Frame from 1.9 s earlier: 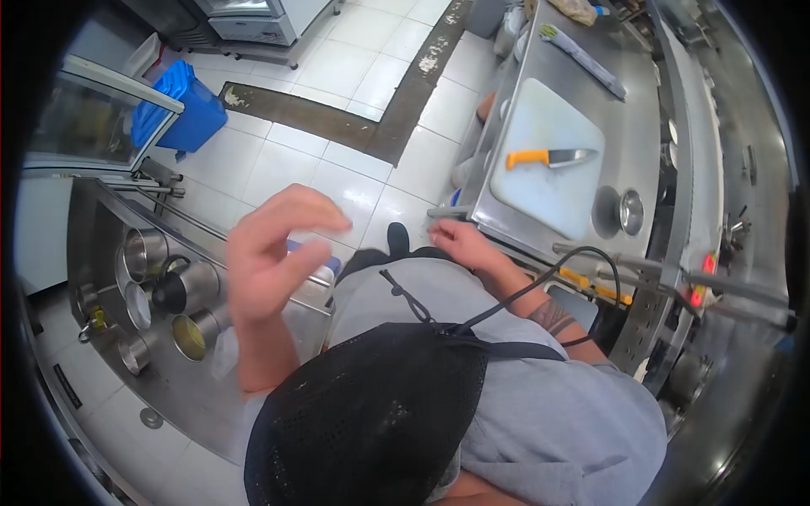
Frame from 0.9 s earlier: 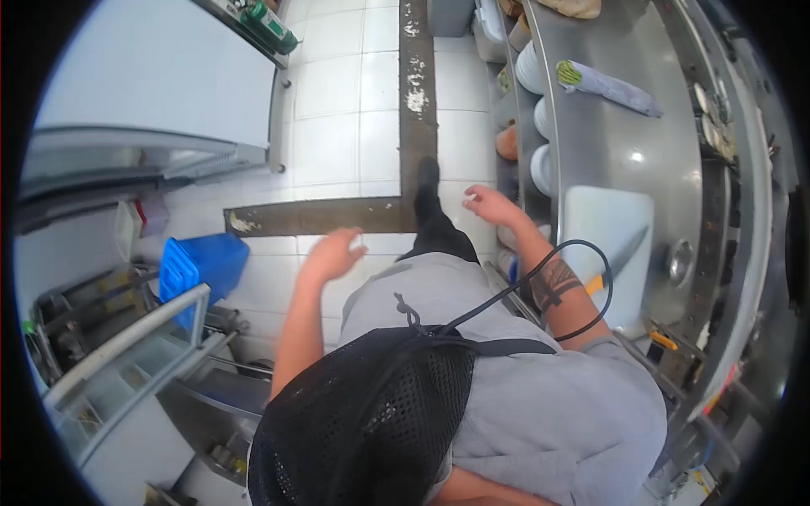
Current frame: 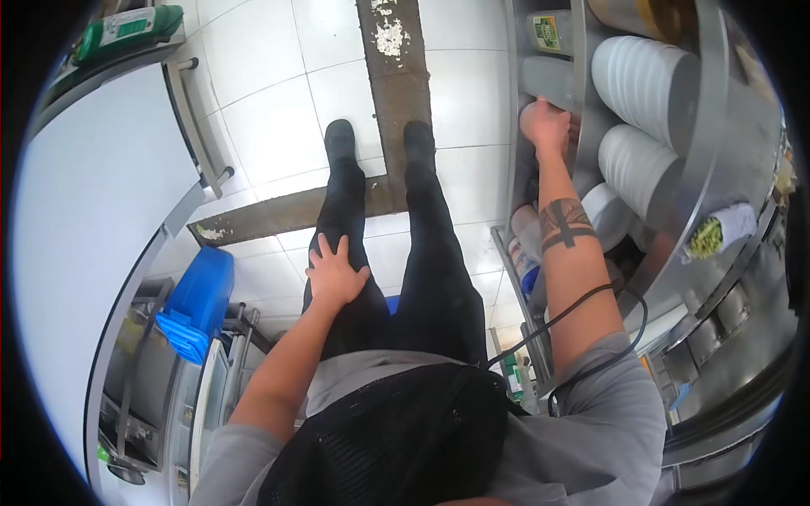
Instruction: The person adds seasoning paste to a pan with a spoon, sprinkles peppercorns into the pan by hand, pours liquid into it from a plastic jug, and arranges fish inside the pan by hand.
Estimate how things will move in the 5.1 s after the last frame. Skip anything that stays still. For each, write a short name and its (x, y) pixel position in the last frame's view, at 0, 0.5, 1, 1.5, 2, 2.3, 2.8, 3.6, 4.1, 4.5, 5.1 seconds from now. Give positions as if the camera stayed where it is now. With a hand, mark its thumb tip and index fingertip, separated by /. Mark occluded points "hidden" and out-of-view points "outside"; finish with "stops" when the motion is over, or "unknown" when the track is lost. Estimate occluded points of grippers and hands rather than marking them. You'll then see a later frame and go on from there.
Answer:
clear plastic jug with yellow handle: (549, 32) (549, 32) (549, 32) (549, 32) (549, 32) (549, 32) (549, 32) (549, 32) (547, 30) (540, 28) (528, 31)
left hand: (364, 271)/(341, 240) (339, 247)/(326, 219) (340, 242)/(328, 214) (344, 241)/(332, 214) (342, 243)/(329, 217) (337, 245)/(326, 221) (338, 242)/(329, 217) (343, 237)/(333, 213) (342, 225)/(333, 200) unknown
right hand: (541, 98)/(567, 113) (561, 94)/(578, 100) (568, 92)/(577, 107) (576, 87)/(575, 97) (546, 77)/(544, 88) (542, 28)/(563, 39) (495, 85)/(517, 82) (561, 16)/(576, 40) (581, 12)/(581, 25) (579, 16)/(577, 25) (571, 25)/(568, 30)

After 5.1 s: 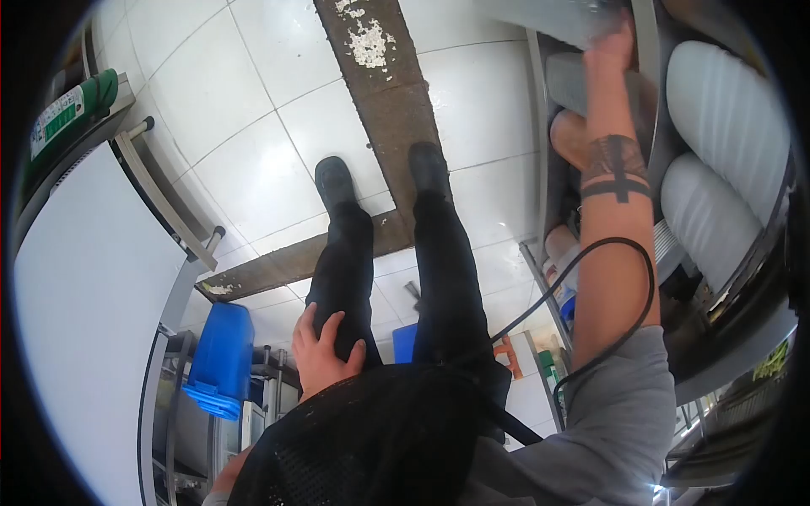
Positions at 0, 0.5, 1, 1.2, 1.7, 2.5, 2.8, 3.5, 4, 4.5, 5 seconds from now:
clear plastic jug with yellow handle: (554, 16) (423, 132) (449, 470) (453, 504) outside outside (544, 479) (572, 462) (614, 439) (641, 411) (662, 387)
yellow screw cap: hidden (479, 123) outside outside outside outside (554, 484) (584, 466) (625, 423) (666, 375) hidden
left hand: (359, 346)/(340, 316) (357, 351)/(338, 322) (381, 411)/(393, 388) (436, 450)/(432, 423) (512, 483)/(501, 468) outside (549, 489)/(555, 482) (579, 470)/(583, 465) (622, 425)/(625, 419) (666, 378)/(664, 372) (660, 342)/(656, 338)
right hand: (617, 10)/(610, 15) (439, 129)/(476, 105) outside outside outside outside/(538, 502) (551, 477)/(555, 472) (582, 457)/(584, 455) (616, 439)/(618, 433) (644, 413)/(646, 410) (666, 384)/(667, 381)

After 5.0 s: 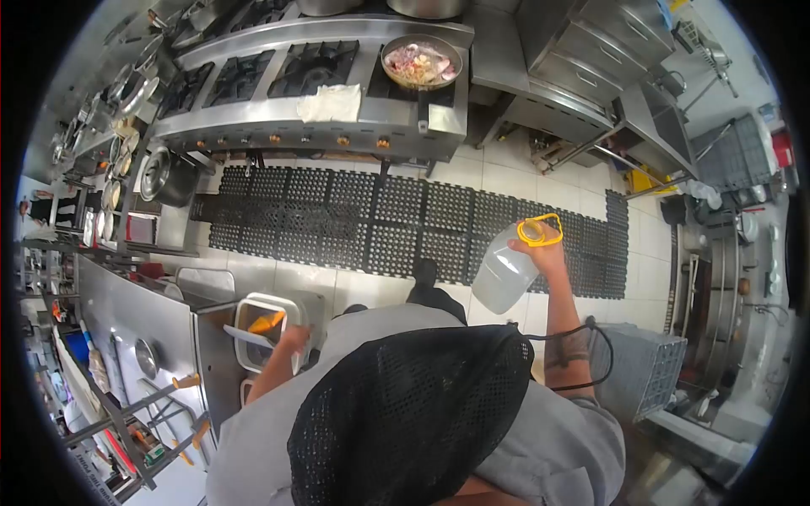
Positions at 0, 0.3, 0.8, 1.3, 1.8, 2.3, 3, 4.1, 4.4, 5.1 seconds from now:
clear plastic jug with yellow handle: (506, 269) (504, 177) (475, 106) (476, 83) (480, 71) stops
left hand: (309, 325)/(307, 329) (328, 272)/(328, 289) (309, 247)/(316, 265) (358, 223)/(369, 241) (380, 241)/(394, 258) (380, 231)/(393, 248) stops
right hand: (512, 242)/(523, 225) (494, 154)/(497, 140) (463, 79)/(460, 73) (453, 67)/(445, 64) (452, 57)/(442, 56) (451, 54)/(442, 56) (448, 53)/(441, 56) (450, 51)/(444, 55) stops

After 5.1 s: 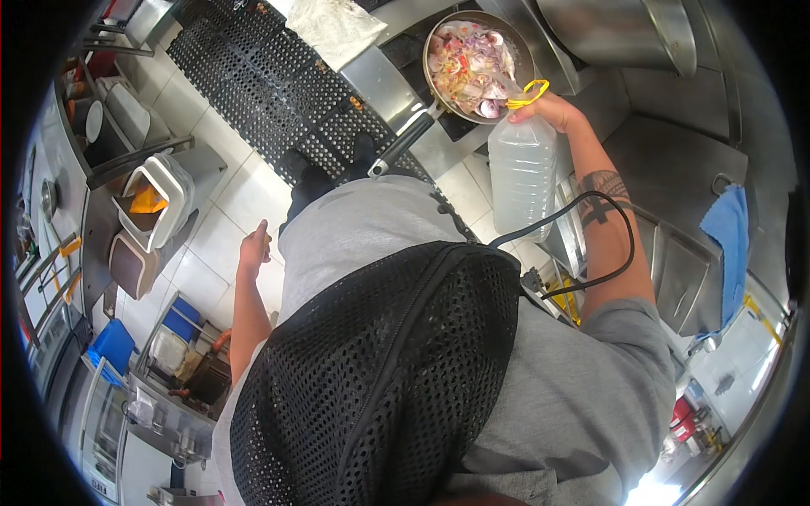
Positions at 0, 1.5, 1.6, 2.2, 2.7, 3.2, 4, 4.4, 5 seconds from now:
clear plastic jug with yellow handle: (523, 172) (513, 157) (512, 156) (498, 172) (507, 190) (503, 187) (469, 225) (354, 325) (204, 406)
yellow screw cap: hidden (265, 232) (265, 234) (261, 223) (259, 214) (421, 155) (479, 215) (332, 340) (195, 413)
left hand: (264, 220)/(271, 240) (262, 215)/(268, 235) (262, 216)/(268, 237) (264, 210)/(267, 226) (262, 193)/(260, 209) (423, 172)/(423, 138) (465, 238)/(506, 223) (328, 344)/(336, 336) (204, 415)/(184, 411)
right hand: (517, 119)/(507, 107) (523, 114)/(521, 97) (521, 115)/(518, 98) (502, 163)/(515, 140) (503, 199)/(523, 171) (492, 203)/(518, 169) (454, 226)/(474, 183) (337, 326)/(329, 297) (208, 408)/(185, 399)

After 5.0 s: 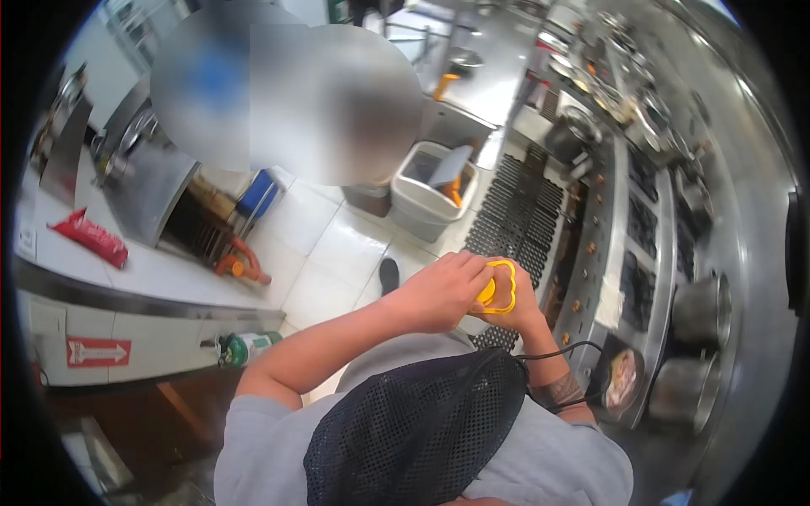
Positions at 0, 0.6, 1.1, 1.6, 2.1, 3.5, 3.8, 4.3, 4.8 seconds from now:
clear plastic jug with yellow handle: (487, 304) (276, 122) (240, 79) (264, 33) (292, 4) (379, 22) (401, 43) (421, 58) hidden
yellow screw cap: (485, 290) (282, 116) (247, 70) (268, 31) (295, 2) (400, 25) (418, 45) hidden hidden
left hand: (465, 299)/(489, 273) (259, 165)/(253, 151) (222, 156)/(222, 158) (240, 80)/(241, 81) (258, 57)/(258, 61) (371, 18)/(362, 22) (394, 40)/(387, 42) (419, 53)/(419, 59) (361, 52)/(359, 54)
right hand: (462, 305)/(477, 271) (280, 128)/(277, 107) (241, 80)/(245, 67) (261, 35)/(269, 28) (288, 6)/(297, 1) (396, 20)/(393, 28) (415, 41)/(414, 48) (420, 56)/(423, 62) (373, 44)/(377, 48)

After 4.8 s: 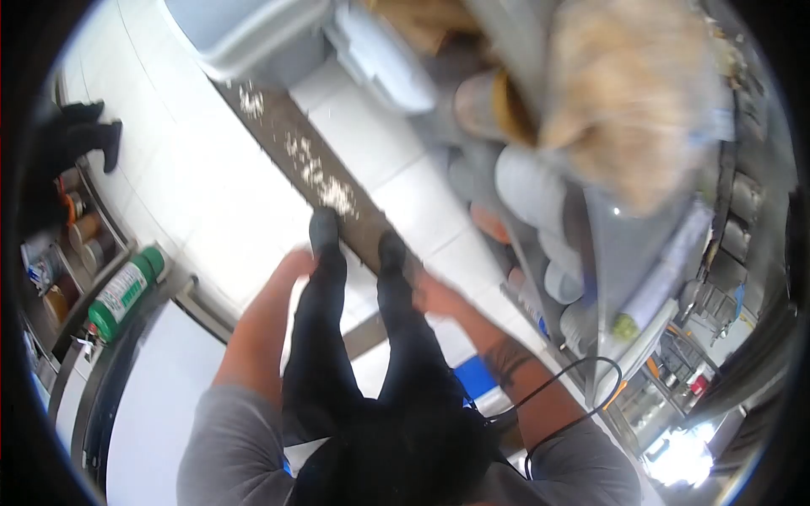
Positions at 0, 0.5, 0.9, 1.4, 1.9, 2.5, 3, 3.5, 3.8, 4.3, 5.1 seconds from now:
left hand: (314, 263)/(308, 261) (176, 286)/(182, 287) (243, 295)/(248, 287) (223, 248)/(219, 242) (353, 391)/(349, 372) (458, 418)/(452, 401) (559, 435)/(557, 430) (620, 458)/(623, 455) (673, 440)/(681, 440) (697, 411)/(708, 404) (707, 405)/(713, 399)
right hand: (418, 296)/(423, 280) (468, 399)/(463, 371) (543, 440)/(544, 417) unknown

